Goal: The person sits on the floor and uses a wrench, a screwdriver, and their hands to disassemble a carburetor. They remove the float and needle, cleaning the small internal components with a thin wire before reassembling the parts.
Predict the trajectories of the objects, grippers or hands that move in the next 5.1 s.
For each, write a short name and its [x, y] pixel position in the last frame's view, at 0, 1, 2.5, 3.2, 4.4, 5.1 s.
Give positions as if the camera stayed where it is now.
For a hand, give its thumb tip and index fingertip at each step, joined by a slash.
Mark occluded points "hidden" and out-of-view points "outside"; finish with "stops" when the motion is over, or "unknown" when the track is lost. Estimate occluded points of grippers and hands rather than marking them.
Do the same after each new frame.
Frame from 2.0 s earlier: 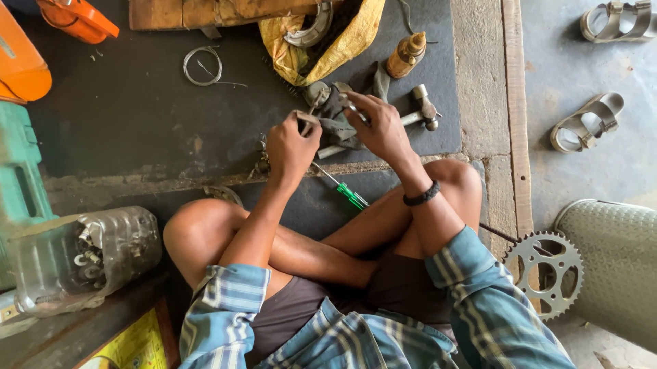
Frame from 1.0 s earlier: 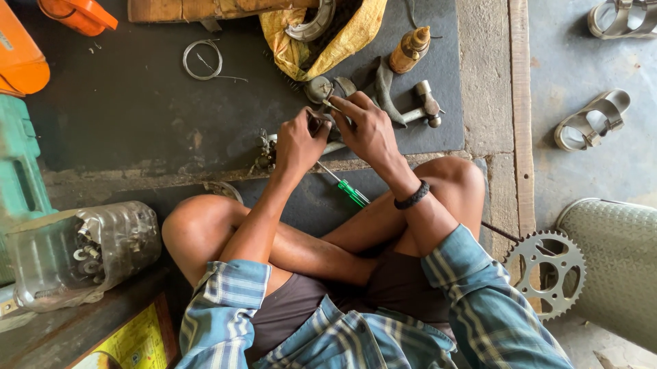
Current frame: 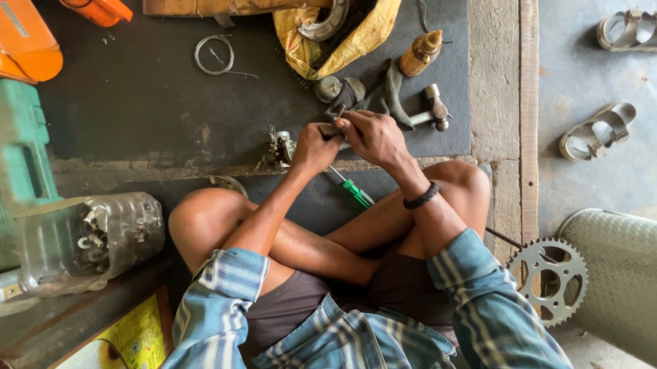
small steel wrench: [340, 117] [337, 123] [353, 102] [352, 125] [366, 166] [366, 166]
curved brake shoe: [230, 182] [230, 182] hidden [222, 180] [287, 66] [332, 111]
left hand: [341, 133]/[340, 140] [347, 141]/[349, 139] [37, 220]/[48, 204] [228, 188]/[228, 176] [267, 99]/[262, 105] [308, 112]/[297, 109]
right hand: [341, 122]/[342, 119] [346, 126]/[343, 116] [347, 93]/[342, 107] [348, 131]/[352, 114] [334, 135]/[341, 121] [338, 105]/[336, 104]

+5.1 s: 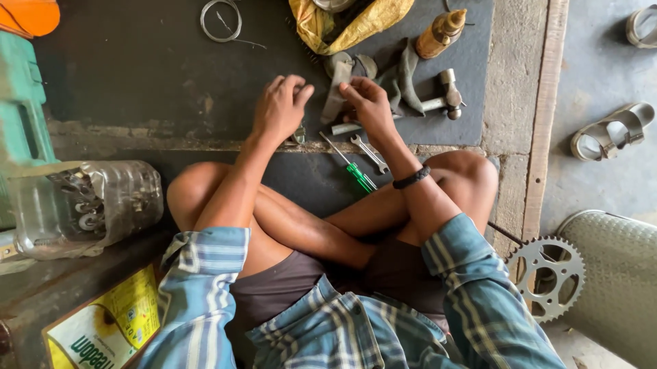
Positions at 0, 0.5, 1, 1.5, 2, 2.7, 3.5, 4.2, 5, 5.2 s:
curved brake shoe: [337, 90] [329, 81] [372, 37] [383, 56] [399, 59] hidden hidden hidden hidden hidden
dark grey rag: [388, 90] [388, 90] [388, 90] [388, 90] [388, 90] [388, 90] [363, 95] [459, 98] [467, 103] [467, 103]
carburetor body: [296, 133] [296, 133] [296, 133] [296, 133] [296, 133] [296, 133] [282, 120] [293, 128] [255, 119] [257, 118]
left hand: [311, 90]/[300, 86] [323, 74]/[313, 91] [314, 68]/[309, 70] [302, 72]/[293, 68] [321, 94]/[313, 86] [325, 99]/[315, 90] [318, 128]/[320, 115] [293, 148]/[294, 112] [276, 107]/[280, 81] [290, 94]/[284, 72]
right hand: [344, 85]/[342, 83] [327, 95]/[330, 85] [397, 56]/[396, 47] [350, 97]/[376, 74] [399, 71]/[404, 71] outside [365, 111]/[369, 77] [455, 77]/[472, 77] [345, 99]/[352, 55] [336, 81]/[353, 45]

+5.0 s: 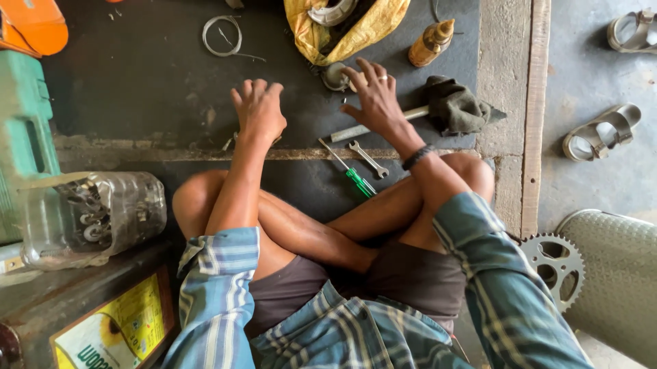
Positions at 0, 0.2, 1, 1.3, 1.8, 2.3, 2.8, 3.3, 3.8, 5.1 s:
coil of thin wire: [222, 36] [222, 36] [222, 36] [222, 36] [222, 36] [261, 74] [375, 102] [361, 121] [380, 97] [385, 93]
round metal float bowl: [336, 76] [340, 75] [390, 86] stops
left hand: [277, 119]/[280, 95] [290, 106]/[283, 87] [319, 121]/[310, 103] [307, 85]/[308, 95] [277, 61]/[265, 44] [300, 61]/[294, 55] [353, 114]/[355, 104] [349, 111]/[349, 102] [349, 110]/[345, 101] [346, 107]/[342, 99]
right hand: [343, 109]/[348, 68] [334, 94]/[349, 59] [345, 90]/[355, 75] [320, 93]/[326, 88] [242, 75]/[240, 63] [278, 80]/[283, 78] [362, 117]/[362, 105] [363, 110]/[355, 107] [378, 105]/[373, 107] [374, 109]/[371, 110]

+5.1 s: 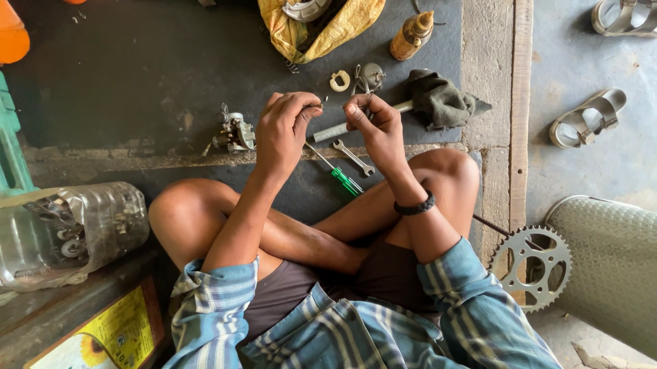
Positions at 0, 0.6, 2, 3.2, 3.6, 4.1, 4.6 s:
coil of thin wire: [360, 90] [361, 89] [363, 93] [366, 94] [376, 100] [377, 95] [371, 106]
small brass carburetor jet: [319, 106] [331, 108] [333, 107] [331, 118] [345, 120] [342, 113] [334, 116]
left hand: [320, 106]/[314, 98] [326, 110]/[322, 98] [328, 111]/[332, 103] [330, 117]/[322, 96] [344, 121]/[331, 107] [332, 120]/[336, 105] [328, 112]/[332, 118]
right hand: [350, 107]/[348, 108] [345, 107]/[343, 106] [356, 106]/[353, 104] [356, 106]/[352, 106] [363, 111]/[361, 110] [362, 109]/[359, 109] [354, 118]/[352, 120]

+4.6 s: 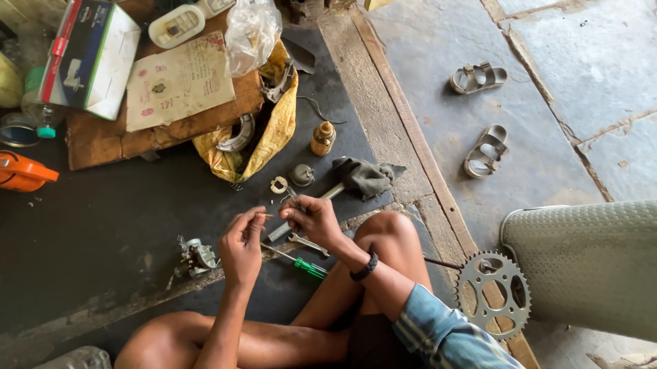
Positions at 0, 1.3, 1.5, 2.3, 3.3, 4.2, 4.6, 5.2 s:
coil of thin wire: [292, 198] [285, 200] [291, 190] [294, 189] [286, 187] [274, 192] stops
left hand: [259, 214]/[265, 217] [261, 212]/[268, 234] [269, 215]/[267, 211] [260, 211]/[260, 204] [267, 212]/[264, 212] [263, 211]/[264, 215] [270, 215]/[262, 210] [264, 212]/[250, 199]
right hand: [283, 211]/[283, 213] [282, 211]/[281, 212] [286, 206]/[285, 207] [288, 203]/[286, 203] [284, 199]/[283, 197] [280, 204]/[279, 201] stops

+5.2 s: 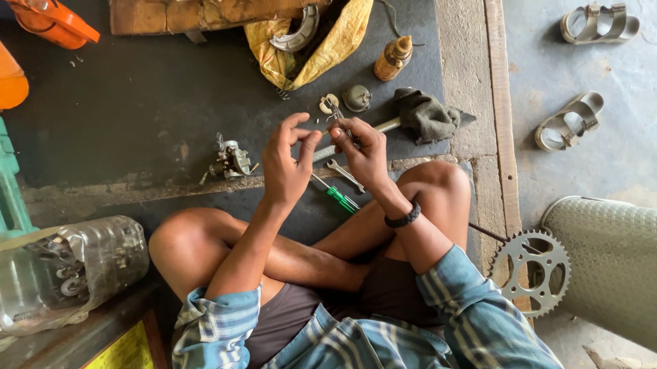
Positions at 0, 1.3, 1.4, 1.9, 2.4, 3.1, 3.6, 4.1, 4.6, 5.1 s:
coil of thin wire: [336, 113] [338, 114] [338, 114] [336, 113] [337, 114] [336, 112] [351, 113] [349, 114] [342, 118] [340, 120]
small brass carburetor jet: [323, 132] [321, 132] [320, 132] [324, 133] [327, 131] [328, 131] [336, 122] [334, 122] [329, 127] [324, 129]
left hand: [318, 134]/[306, 115] [323, 135]/[313, 121] [323, 137]/[315, 122] [322, 137]/[315, 134] [325, 137]/[313, 137] [326, 137]/[314, 138] [275, 133]/[291, 97] [285, 123]/[282, 116] [321, 137]/[306, 119] [322, 134]/[316, 126]
right hand: [332, 130]/[331, 128] [334, 130]/[333, 128] [335, 129]/[334, 127] [335, 130]/[333, 128] [336, 130]/[334, 129] [336, 129]/[334, 130] [353, 120]/[346, 121] [354, 119]/[347, 120] [347, 123]/[341, 124] [342, 125]/[336, 125]

